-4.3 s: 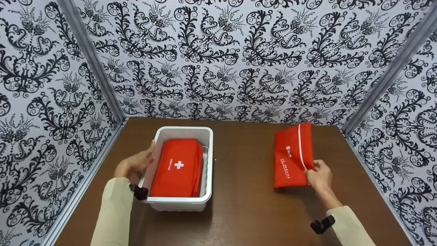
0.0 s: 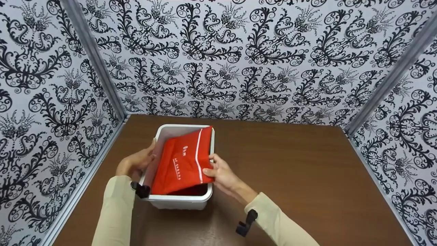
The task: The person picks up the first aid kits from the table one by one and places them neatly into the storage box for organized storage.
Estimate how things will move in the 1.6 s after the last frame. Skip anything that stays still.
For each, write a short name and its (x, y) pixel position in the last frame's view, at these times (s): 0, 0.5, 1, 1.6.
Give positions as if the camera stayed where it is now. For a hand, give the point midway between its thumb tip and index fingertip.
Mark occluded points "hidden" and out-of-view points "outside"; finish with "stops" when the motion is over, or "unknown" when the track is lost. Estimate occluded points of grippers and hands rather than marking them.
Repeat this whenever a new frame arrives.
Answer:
flat red first aid pouch with white zipper: (184, 161) (179, 161) (176, 163) (178, 165)
right hand: (204, 168) (193, 167) (189, 171) (193, 173)

